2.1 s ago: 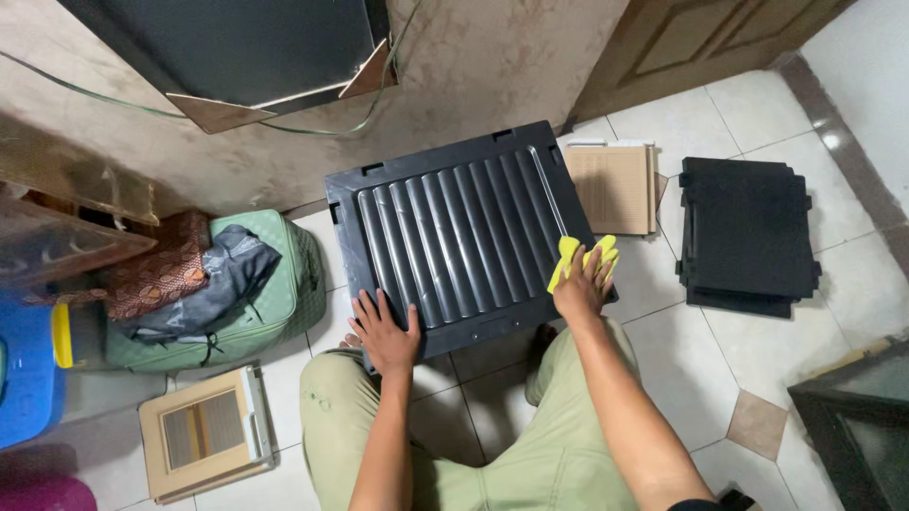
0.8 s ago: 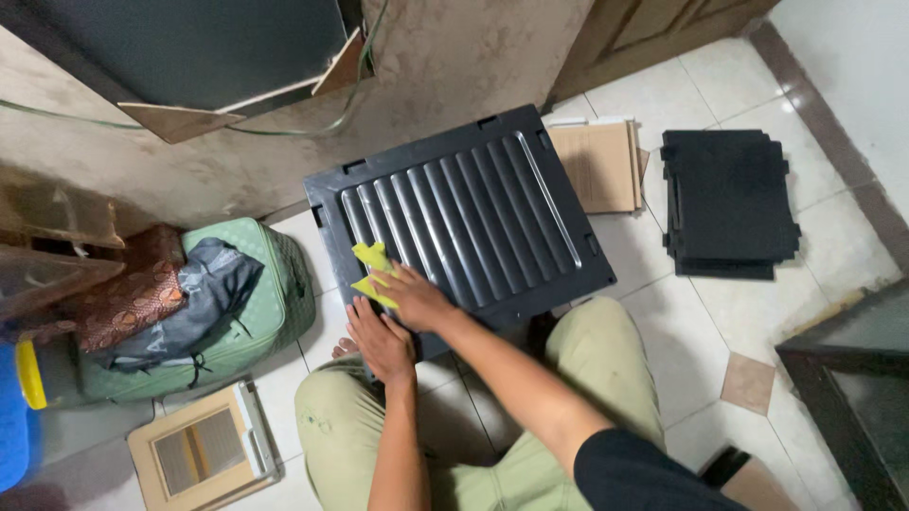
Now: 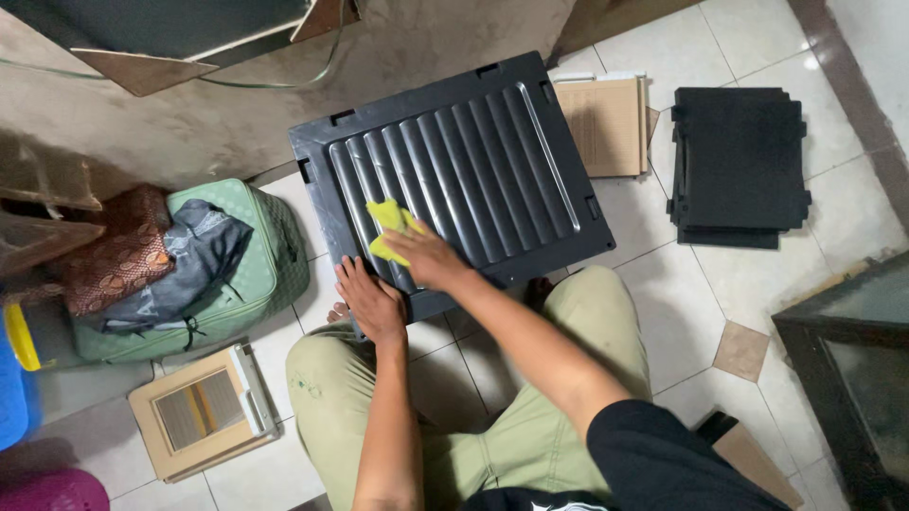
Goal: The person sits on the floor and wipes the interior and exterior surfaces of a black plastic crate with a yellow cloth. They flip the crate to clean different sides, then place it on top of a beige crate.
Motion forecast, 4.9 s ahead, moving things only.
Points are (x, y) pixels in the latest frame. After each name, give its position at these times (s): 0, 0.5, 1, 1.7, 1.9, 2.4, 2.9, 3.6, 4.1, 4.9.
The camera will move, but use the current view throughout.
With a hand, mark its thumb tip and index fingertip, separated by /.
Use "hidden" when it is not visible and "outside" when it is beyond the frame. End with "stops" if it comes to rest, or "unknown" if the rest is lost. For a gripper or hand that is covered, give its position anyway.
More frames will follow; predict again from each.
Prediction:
yellow cloth: (389, 227) (641, 286) (633, 413) (619, 417) (630, 424) (619, 425) (625, 415) (557, 172) (568, 140) (631, 204)
left hand: (374, 281)/(357, 260) (379, 270)/(361, 248) (398, 253)/(369, 234) (522, 266)/(506, 223) (527, 270)/(511, 226) (535, 265)/(522, 220) (527, 256)/(512, 217) (392, 180)/(357, 162) (388, 166)/(346, 149) (519, 202)/(509, 196)
right hand: (410, 257)/(385, 238) (658, 269)/(660, 275) (626, 412)/(641, 402) (615, 415)/(625, 417) (628, 423)/(634, 426) (617, 438)/(627, 437) (619, 409)/(624, 413) (540, 167)/(557, 170) (549, 144)/(563, 148) (621, 163)/(611, 186)

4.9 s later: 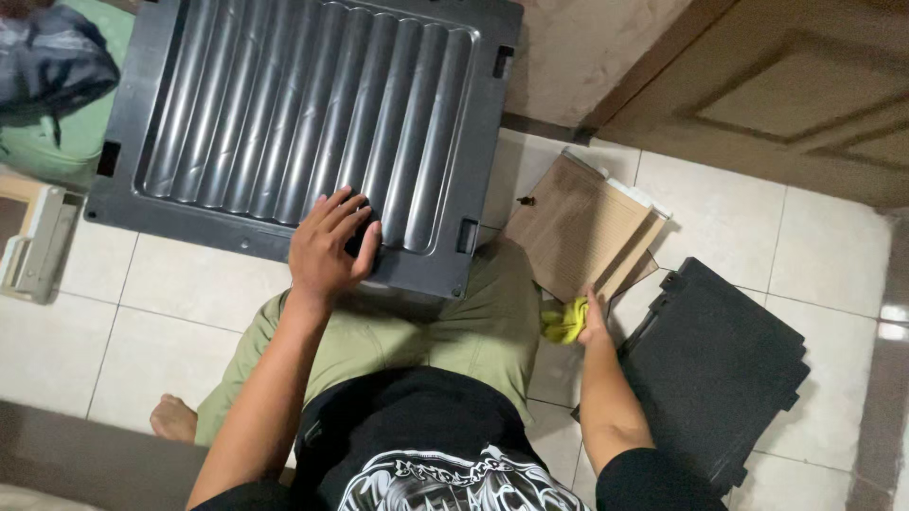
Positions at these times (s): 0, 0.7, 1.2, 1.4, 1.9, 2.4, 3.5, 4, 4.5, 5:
black plastic crate with ribbed top: (305, 121) (305, 121) (305, 121) (305, 121) (305, 121) (305, 121) (305, 119) (224, 151) (235, 172) (260, 165)
yellow cloth: (564, 321) (644, 379) (551, 369) (510, 365) (399, 352) hidden hidden hidden hidden hidden
beige door panel with white handle and lock: (579, 230) (688, 218) (467, 364) (388, 334) (298, 291) (458, 342) (539, 291) (488, 227) (495, 220) (531, 213)
left hand: (375, 222)/(370, 207) (422, 292)/(419, 245) (373, 290)/(374, 258) (105, 283)/(229, 270) (94, 359)/(116, 268) (358, 439)/(362, 391) (136, 189)/(159, 176) (132, 293)/(136, 265) (157, 323)/(163, 307) (377, 321)/(363, 324)
right hand: (584, 276)/(563, 289) (673, 349)/(690, 327) (553, 365)/(553, 352) (463, 360)/(470, 334) (383, 334)/(390, 305) (554, 302)/(499, 293) (554, 159)/(514, 222) (465, 92)/(470, 141) (449, 95)/(464, 137) (486, 78)/(473, 149)

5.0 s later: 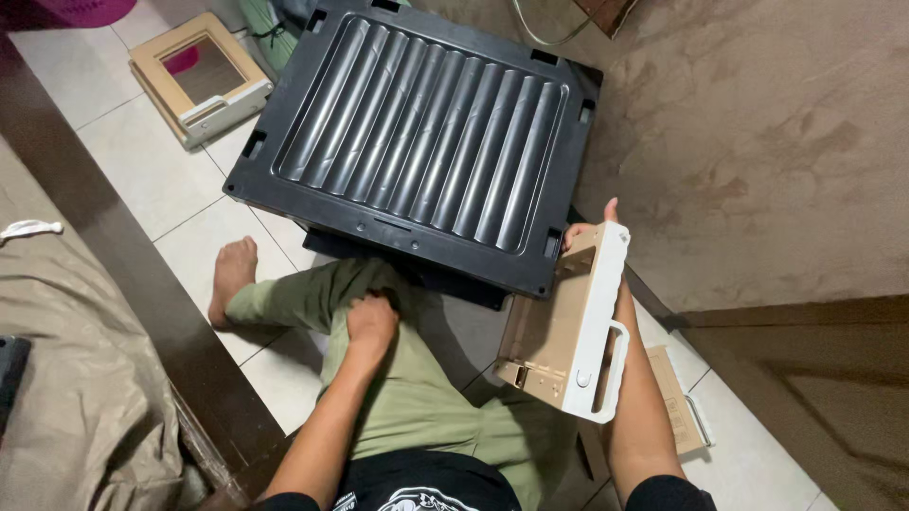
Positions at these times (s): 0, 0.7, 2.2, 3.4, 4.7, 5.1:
yellow cloth: hidden (650, 285) hidden (580, 461) (542, 435) (536, 440)
beige door panel with white handle and lock: (571, 321) (614, 385) (637, 360) (590, 374) (573, 370) (569, 376)
left hand: (393, 312)/(380, 308) (497, 297)/(502, 211) (620, 480)/(644, 425) (529, 299)/(531, 306) (531, 302)/(527, 296) (534, 297)/(526, 292)
right hand: (619, 200)/(572, 241) (691, 249)/(631, 296) (708, 332)/(650, 320) (631, 446)/(632, 440) (564, 419)/(579, 420) (556, 418)/(571, 417)

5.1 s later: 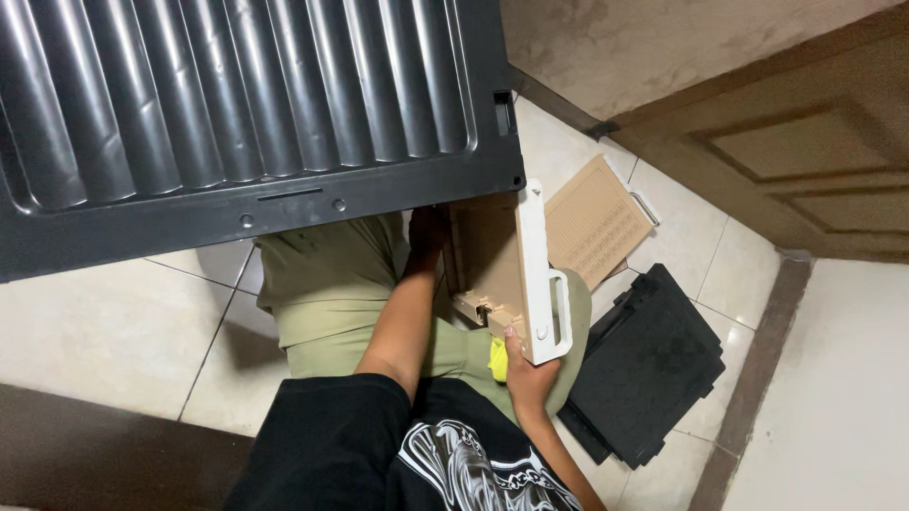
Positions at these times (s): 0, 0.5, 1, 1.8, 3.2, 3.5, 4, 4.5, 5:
yellow cloth: (498, 359) (508, 377) (531, 318) (587, 318) (583, 299) (583, 299) (541, 317) (517, 308) (501, 308)
beige door panel with white handle and lock: (508, 273) (503, 277) (487, 273) (519, 272) (515, 259) (516, 258) (495, 276) (488, 279) (476, 275)
left hand: (444, 199)/(434, 197) (446, 201)/(435, 187) (445, 206)/(435, 187) (452, 186)/(453, 177) (439, 182)/(439, 187) (446, 192)/(439, 191) (451, 193)/(444, 178) (474, 189)/(471, 175) (468, 177)/(464, 163)
right hand: (511, 329)/(525, 321) (533, 376)/(540, 329) (505, 266)/(524, 240) (559, 282)/(557, 277) (543, 262)/(548, 263) (543, 263)/(543, 261) (500, 270)/(511, 276) (483, 252)/(502, 217) (476, 255)/(490, 229)

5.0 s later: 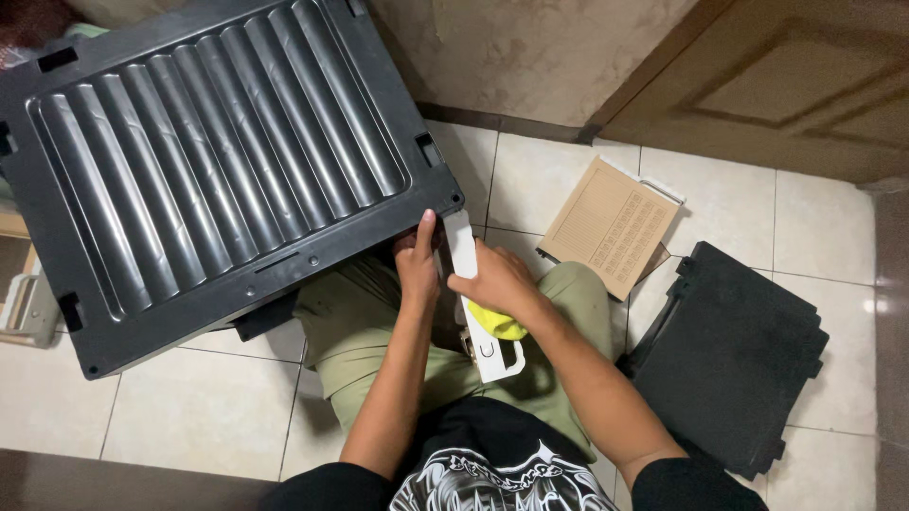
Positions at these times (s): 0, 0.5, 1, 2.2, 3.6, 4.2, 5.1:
black plastic crate with ribbed top: (216, 159) (216, 159) (216, 159) (216, 159) (216, 159) (216, 159) (171, 213)
yellow cloth: (496, 321) (491, 319) (488, 315) (449, 329) (379, 318) (534, 324) (434, 166)
beige door panel with white handle and lock: (466, 298) (464, 297) (462, 294) (441, 277) (412, 258) (477, 286) (434, 210)
left hand: (428, 219)/(426, 207) (424, 219)/(431, 214) (429, 219)/(433, 216) (403, 204)/(399, 175) (378, 207)/(400, 186) (392, 243)/(391, 208) (88, 354)/(81, 377)
right hand: (454, 281)/(465, 255) (452, 275)/(459, 250) (449, 270)/(460, 248) (440, 269)/(448, 276) (393, 266)/(430, 232) (510, 285)/(493, 250) (368, 128)/(368, 99)

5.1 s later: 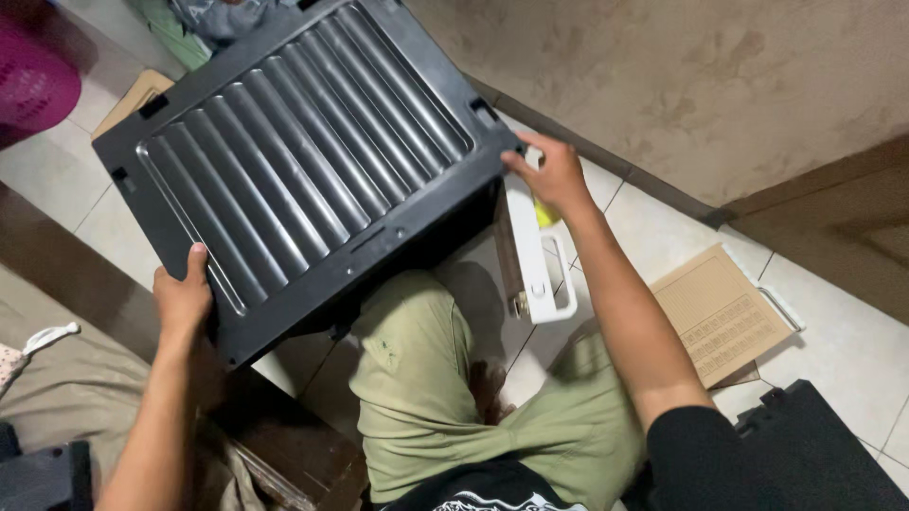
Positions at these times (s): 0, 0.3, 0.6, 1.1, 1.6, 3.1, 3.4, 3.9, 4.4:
black plastic crate with ribbed top: (305, 159) (327, 142) (370, 105) (353, 82) (381, 127) stops
yellow cloth: (545, 212) (536, 216) (525, 220) (649, 413) (637, 396) (784, 327) (733, 280) (691, 206) (633, 221)
beige door panel with white handle and lock: (525, 248) (545, 217) (592, 122) (621, 102) (636, 110) stops
beige door panel with white handle: (717, 315) (717, 315) (717, 315) (717, 315) (762, 314) (723, 240) (667, 195) (589, 220) (570, 218)
left hand: (198, 247)/(184, 261) (246, 260)/(212, 258) (307, 239)/(280, 216) (321, 234)/(321, 210) (559, 307)/(558, 281) (525, 183)/(547, 196) (520, 187)/(523, 186) (521, 210)/(509, 191) (507, 224)/(496, 205)
right hand: (501, 154)/(513, 127) (466, 163)/(485, 133) (512, 172)/(526, 149) (668, 367)/(672, 396) (668, 370)/(650, 371) (841, 342)/(815, 243) (751, 232)/(759, 183) (649, 180)/(654, 134) (613, 199)/(616, 162)

